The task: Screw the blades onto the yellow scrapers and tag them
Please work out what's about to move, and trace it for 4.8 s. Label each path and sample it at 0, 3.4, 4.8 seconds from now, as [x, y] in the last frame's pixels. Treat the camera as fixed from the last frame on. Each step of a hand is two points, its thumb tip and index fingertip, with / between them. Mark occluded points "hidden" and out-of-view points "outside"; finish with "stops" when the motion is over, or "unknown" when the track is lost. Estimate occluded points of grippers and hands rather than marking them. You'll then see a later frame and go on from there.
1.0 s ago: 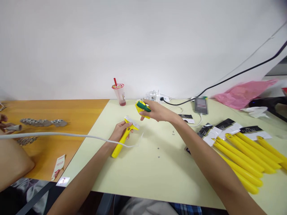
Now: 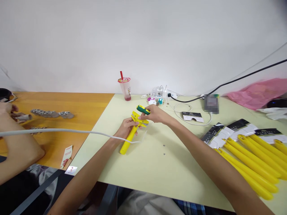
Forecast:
yellow scraper: [131, 136] [158, 135] [161, 142]
green and yellow screwdriver: [143, 110] hidden [192, 110]
yellow clamp plate: [140, 119] [165, 120] [166, 125]
left hand: [140, 122]/[141, 121] [166, 121]/[167, 118] [167, 124]/[167, 121]

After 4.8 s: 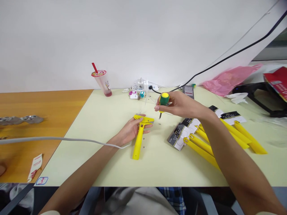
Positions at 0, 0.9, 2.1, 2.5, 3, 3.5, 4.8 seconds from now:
green and yellow screwdriver: [163, 103] [151, 112] [152, 113] [152, 112] [152, 111] [152, 110] [152, 114]
thin metal blade: hidden [141, 115] [143, 116] [143, 116] [144, 116] [145, 116] [147, 119]
left hand: [144, 118]/[145, 115] [145, 117]/[147, 116] [148, 122]/[150, 120] [148, 120]/[150, 120] [149, 122]/[150, 120] [149, 122]/[150, 120] [151, 124]/[150, 122]
right hand: [154, 109]/[159, 108] [146, 117]/[153, 116] [147, 118]/[152, 118] [147, 118]/[153, 117] [147, 117]/[152, 116] [146, 117]/[152, 115] [149, 120]/[151, 121]

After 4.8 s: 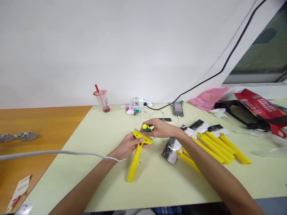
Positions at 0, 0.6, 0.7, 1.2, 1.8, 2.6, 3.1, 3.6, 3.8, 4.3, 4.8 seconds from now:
yellow scraper: [136, 156] [136, 153] [136, 153] [134, 155] [134, 155] [133, 141] [131, 138] [138, 151] [138, 154] stops
green and yellow screwdriver: [147, 128] [152, 116] [152, 116] [150, 116] [151, 116] [139, 137] [140, 138] [149, 117] [145, 119] stops
yellow clamp plate: [142, 138] [139, 132] [139, 132] [139, 132] [139, 132] [128, 126] [125, 125] [137, 131] [139, 133] stops
thin metal blade: [142, 133] [139, 129] [139, 129] [139, 129] [139, 129] [127, 123] [124, 122] [137, 128] [140, 130] stops
small screw: [140, 153] [140, 153] [140, 153] [140, 153] [140, 153] [140, 153] [141, 154] [136, 131] [133, 133] [133, 132] hidden
left hand: [146, 138]/[145, 136] [141, 131]/[143, 132] [141, 131]/[144, 132] [139, 132]/[145, 130] [139, 132]/[144, 130] [130, 125]/[132, 126] [128, 123]/[130, 123] [140, 131]/[142, 131] [142, 134]/[145, 132] [141, 135]/[144, 132] [135, 129]/[143, 129]
right hand: [144, 134]/[146, 135] [144, 120]/[145, 119] [144, 118]/[145, 117] [141, 121]/[144, 118] [142, 120]/[144, 118] [137, 140]/[134, 135] [138, 141]/[136, 136] [147, 120]/[150, 112] [141, 122]/[144, 115] [140, 122]/[142, 117] [140, 122]/[144, 115]

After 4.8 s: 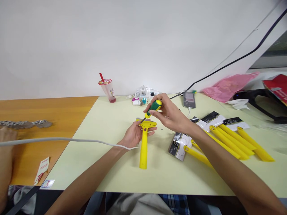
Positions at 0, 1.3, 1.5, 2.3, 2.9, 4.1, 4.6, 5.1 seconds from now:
yellow scraper: [144, 144] [139, 135] [140, 137] [141, 141] [141, 140] [156, 125] [160, 114] [153, 114]
green and yellow screwdriver: [153, 109] [154, 129] [160, 115] [160, 109] [165, 105] [177, 102] [172, 105] [168, 103]
yellow clamp plate: [147, 124] [139, 118] [142, 120] [144, 122] [143, 122] hidden hidden hidden
thin metal blade: [147, 121] [138, 115] [142, 117] [144, 119] [144, 119] hidden hidden hidden
small screw: hidden [148, 144] [148, 132] [148, 124] hidden hidden hidden hidden
left hand: [142, 120]/[151, 120] [134, 116]/[142, 113] [137, 117]/[145, 115] [140, 119]/[149, 119] [145, 123]/[149, 120] [123, 138]/[124, 149] [160, 129]/[169, 113] [148, 124]/[160, 111]
right hand: [148, 112]/[152, 104] [152, 134]/[150, 126] [157, 123]/[158, 111] [156, 113]/[161, 103] [158, 107]/[161, 97] [164, 107]/[164, 107] [164, 109]/[165, 110] [156, 108]/[157, 107]

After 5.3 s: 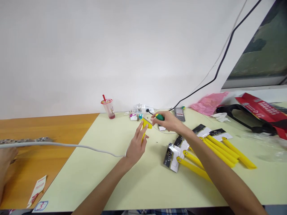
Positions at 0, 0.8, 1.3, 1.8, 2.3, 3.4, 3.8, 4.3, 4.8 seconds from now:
yellow scraper: [145, 128] [126, 141] [125, 141] [129, 141] [123, 141] [123, 143] [127, 149] stops
green and yellow screwdriver: [160, 118] hidden hidden [187, 116] [147, 130] [170, 100] [152, 112] [140, 127] [138, 129]
thin metal blade: [148, 120] [136, 116] [134, 117] [137, 124] [129, 126] [130, 127] [137, 132] [138, 133] hidden
left hand: [145, 138]/[150, 126] [126, 141]/[131, 119] [124, 141]/[129, 119] [131, 137]/[133, 124] [126, 136]/[126, 127] [125, 137]/[126, 128] [130, 143]/[132, 133] [130, 144]/[133, 134] [130, 145]/[133, 135]
right hand: [148, 122]/[150, 122] [177, 118]/[188, 119] [176, 118]/[187, 118] [178, 116]/[185, 118] [144, 135]/[145, 133] [159, 92]/[163, 90] [139, 116]/[145, 116] [134, 131]/[135, 132] [132, 135]/[134, 135]

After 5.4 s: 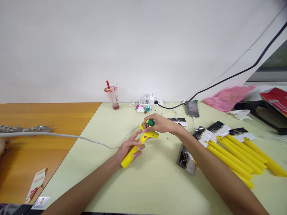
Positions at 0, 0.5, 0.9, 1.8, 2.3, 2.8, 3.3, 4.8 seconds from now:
green and yellow screwdriver: [151, 122] [149, 122] [148, 124] [147, 126] [149, 127] [149, 128] [149, 126] [153, 128]
right hand: [141, 132]/[146, 130] [138, 129]/[144, 128] [138, 128]/[143, 128] [141, 127]/[142, 128] [145, 129]/[145, 131] [145, 130]/[146, 133] [144, 130]/[145, 130] [150, 132]/[149, 136]

